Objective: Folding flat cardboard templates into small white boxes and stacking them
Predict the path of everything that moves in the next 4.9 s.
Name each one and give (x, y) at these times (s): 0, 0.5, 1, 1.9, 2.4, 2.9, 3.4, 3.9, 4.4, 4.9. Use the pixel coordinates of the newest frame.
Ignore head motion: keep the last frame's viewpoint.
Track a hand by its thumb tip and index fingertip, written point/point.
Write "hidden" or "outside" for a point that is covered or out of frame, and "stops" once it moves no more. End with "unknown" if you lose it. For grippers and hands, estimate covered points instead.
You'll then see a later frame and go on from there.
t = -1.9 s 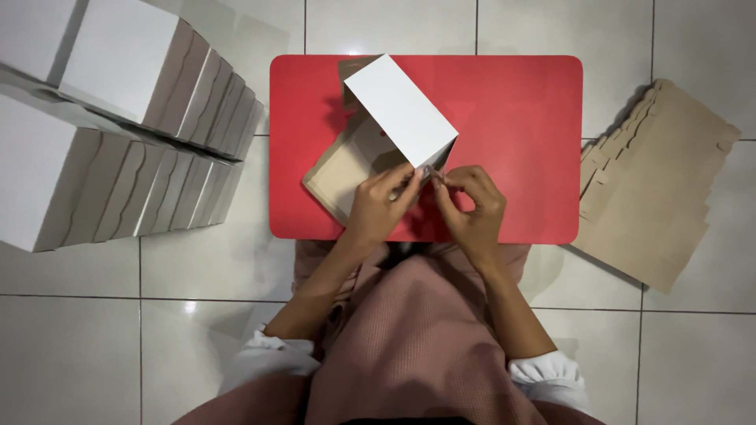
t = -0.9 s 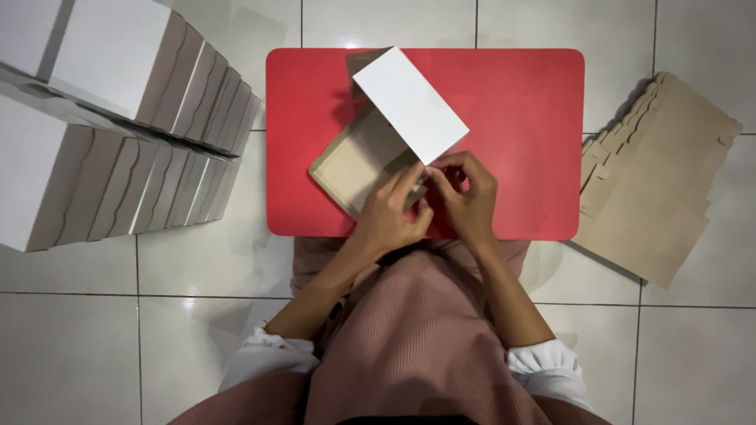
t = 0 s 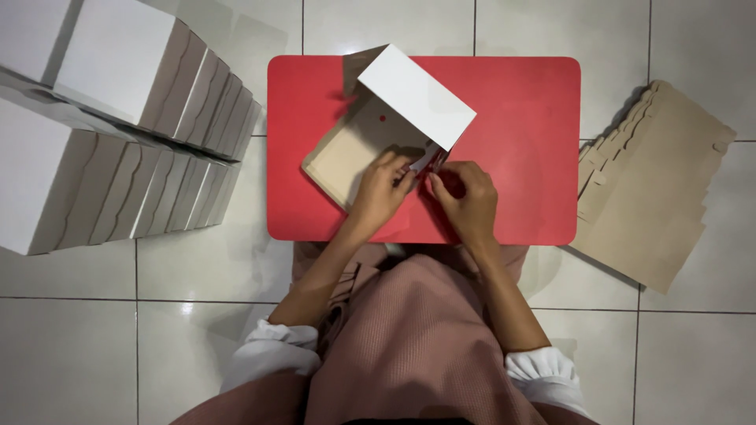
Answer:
white cardboard box: (395, 128) (389, 123) (392, 130) (426, 164) (421, 161) (425, 170) (429, 168) (436, 169) (441, 162) (446, 162)
left hand: (410, 175)/(412, 165) (425, 168)/(421, 154) (431, 179)/(424, 165) (418, 205)/(420, 192) (431, 133)/(424, 138) (440, 169)/(439, 165) (447, 173)/(439, 161) (454, 176)/(439, 154) (458, 173)/(439, 147) (457, 183)/(457, 172)
right hand: (430, 176)/(443, 169) (441, 166)/(443, 164) (431, 174)/(436, 168) (454, 189)/(479, 135) (438, 196)/(466, 145) (441, 180)/(466, 138) (465, 162)/(465, 156) (469, 159)/(474, 145) (470, 161)/(461, 141) (466, 153)/(467, 153)

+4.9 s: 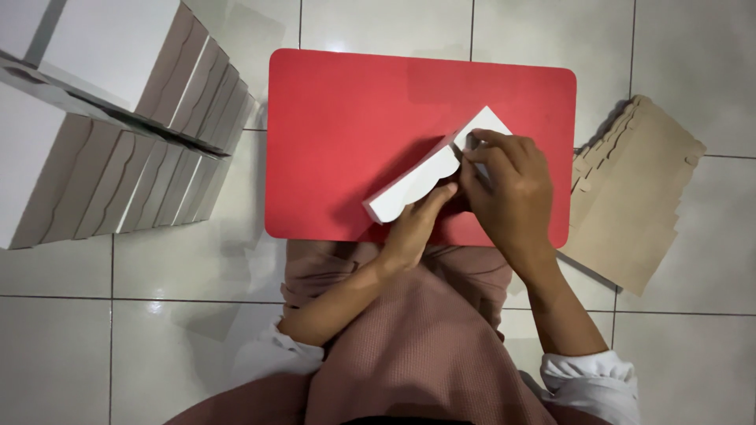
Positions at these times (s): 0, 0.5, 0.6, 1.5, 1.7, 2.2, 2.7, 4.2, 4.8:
white cardboard box: (446, 165) (440, 156) (437, 155) (446, 157) (449, 155) (445, 146) (447, 144) (460, 212) (472, 204)
left hand: (456, 186)/(455, 175) (462, 202)/(458, 175) (462, 197)/(460, 191) (475, 174)/(463, 167) (466, 175)/(465, 168) (464, 176)/(461, 174) (459, 172)/(462, 173) (412, 192)/(428, 199) (468, 182)/(443, 140)
right hand: (468, 157)/(470, 157) (459, 167)/(477, 130) (458, 169)/(478, 133) (495, 181)/(506, 179) (497, 172)/(505, 176) (490, 167)/(497, 177) (476, 186)/(486, 187) (484, 163)/(503, 161) (479, 171)/(499, 123)

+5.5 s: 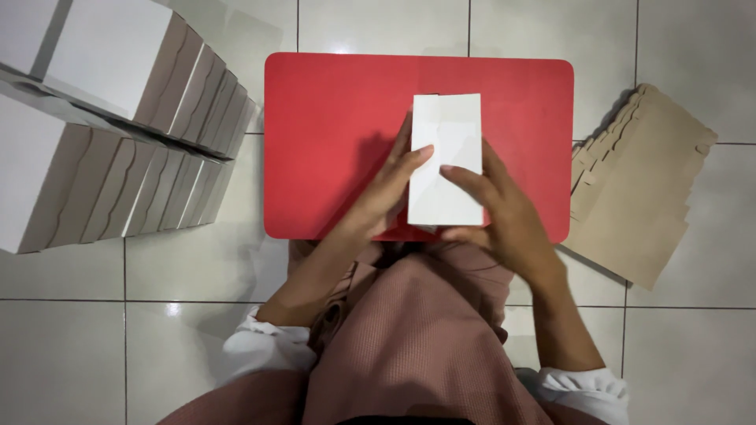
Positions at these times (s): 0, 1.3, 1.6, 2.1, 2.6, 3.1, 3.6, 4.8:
white cardboard box: (446, 159) (271, 141) outside outside outside outside hidden hidden
brown and white cardboard box template: (641, 189) (641, 189) (641, 189) (641, 189) (641, 189) (641, 189) (641, 189) (647, 164)
left hand: (432, 150)/(415, 106) (291, 200)/(248, 170) (138, 100)/(44, 70) (64, 47)/outside (70, 47)/(1, 88) (354, 93)/(253, 40) (534, 185)/(555, 168) (559, 203)/(557, 208)
right hand: (438, 239)/(445, 171) (356, 131)/(380, 102) outside outside outside (322, 22)/outside (605, 163)/(627, 147) (599, 223)/(592, 218)

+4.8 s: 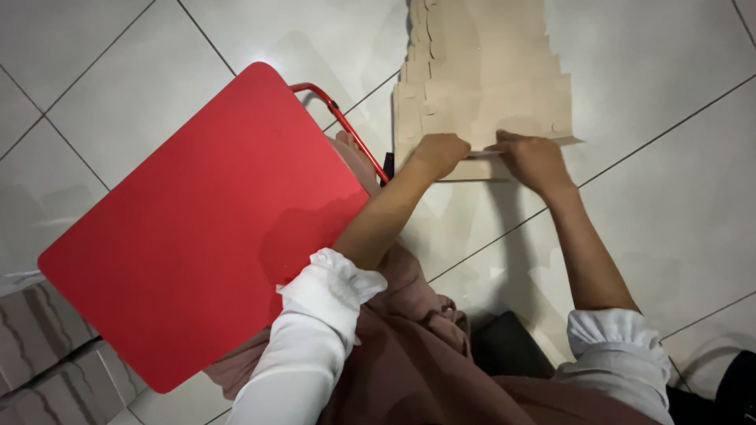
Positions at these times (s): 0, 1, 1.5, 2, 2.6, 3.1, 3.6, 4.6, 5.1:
brown and white cardboard box template: (496, 77) (455, 94) (582, 65) (673, 45) (679, 83) (478, 135) (481, 156) (498, 142) (507, 129)
left hand: (457, 155)/(460, 158) (377, 155)/(396, 139) (423, 115)/(421, 58) (458, 163)/(470, 139) (448, 83)/(444, 78) (489, 86)/(479, 68) (497, 98)/(501, 96) (477, 128)/(472, 116) (402, 149)/(406, 116)

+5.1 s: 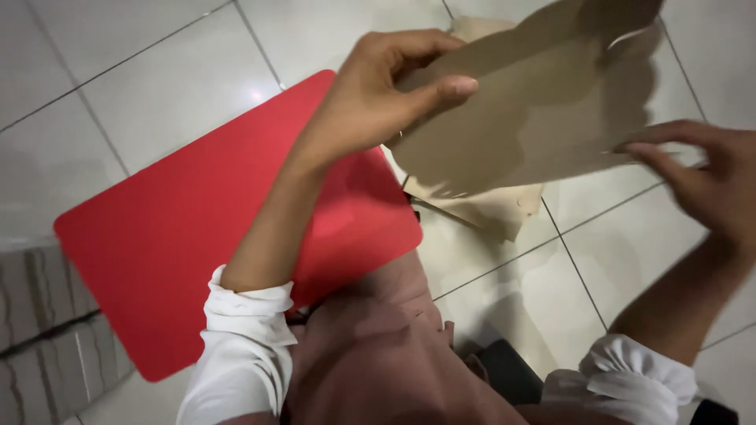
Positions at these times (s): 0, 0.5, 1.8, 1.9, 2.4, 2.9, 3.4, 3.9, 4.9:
brown and white cardboard box template: (537, 106) (357, 143) (287, 135) (289, 136) (292, 132) (295, 139) (309, 160) (314, 163) (292, 151)
left hand: (470, 91)/(471, 67) (137, 57)/(107, 95) (318, 210)/(296, 178) (317, 211)/(302, 179) (288, 221)/(271, 190) (309, 268)/(266, 209) (249, 221)/(234, 217) (265, 208)/(243, 182) (224, 220)/(194, 207)
right hand: (629, 152)/(634, 139) (467, 87)/(467, 88) (318, 214)/(287, 195) (314, 212)/(297, 185) (337, 203)/(323, 168) (384, 239)/(344, 179) (372, 160)/(380, 130) (342, 177)/(335, 145) (362, 141)/(368, 130)

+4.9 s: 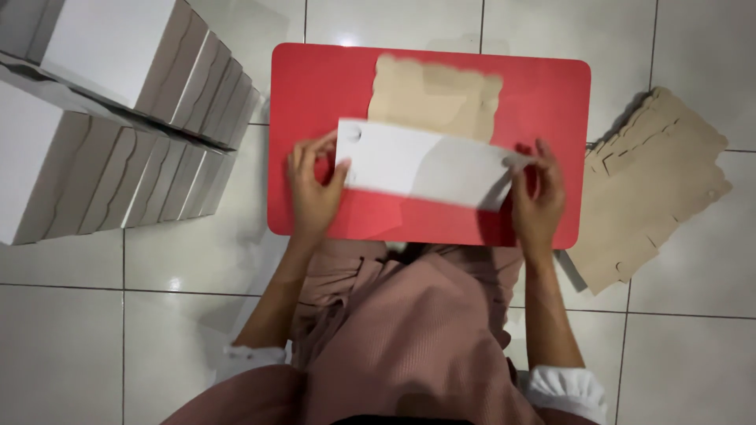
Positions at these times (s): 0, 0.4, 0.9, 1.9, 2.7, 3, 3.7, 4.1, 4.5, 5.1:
brown and white cardboard box template: (431, 136) (437, 96) (436, 91) (449, 117) (448, 114) (439, 118) (452, 115) (453, 116) (448, 135) (431, 135)
left hand: (353, 163)/(337, 137) (359, 162)/(352, 162) (352, 163)/(349, 153) (378, 168)/(362, 134) (290, 110)/(323, 60) (371, 93)/(379, 64) (445, 138)/(435, 86) (390, 121)/(409, 70) (398, 75)/(430, 55) (473, 180)/(465, 107)
right hand: (513, 167)/(524, 162) (502, 177)/(500, 175) (502, 176)/(517, 167) (559, 183)/(520, 154) (601, 138)/(580, 99) (576, 120)/(539, 82) (446, 125)/(473, 86) (512, 131)/(520, 93) (476, 196)/(484, 178) (545, 112)/(581, 93)

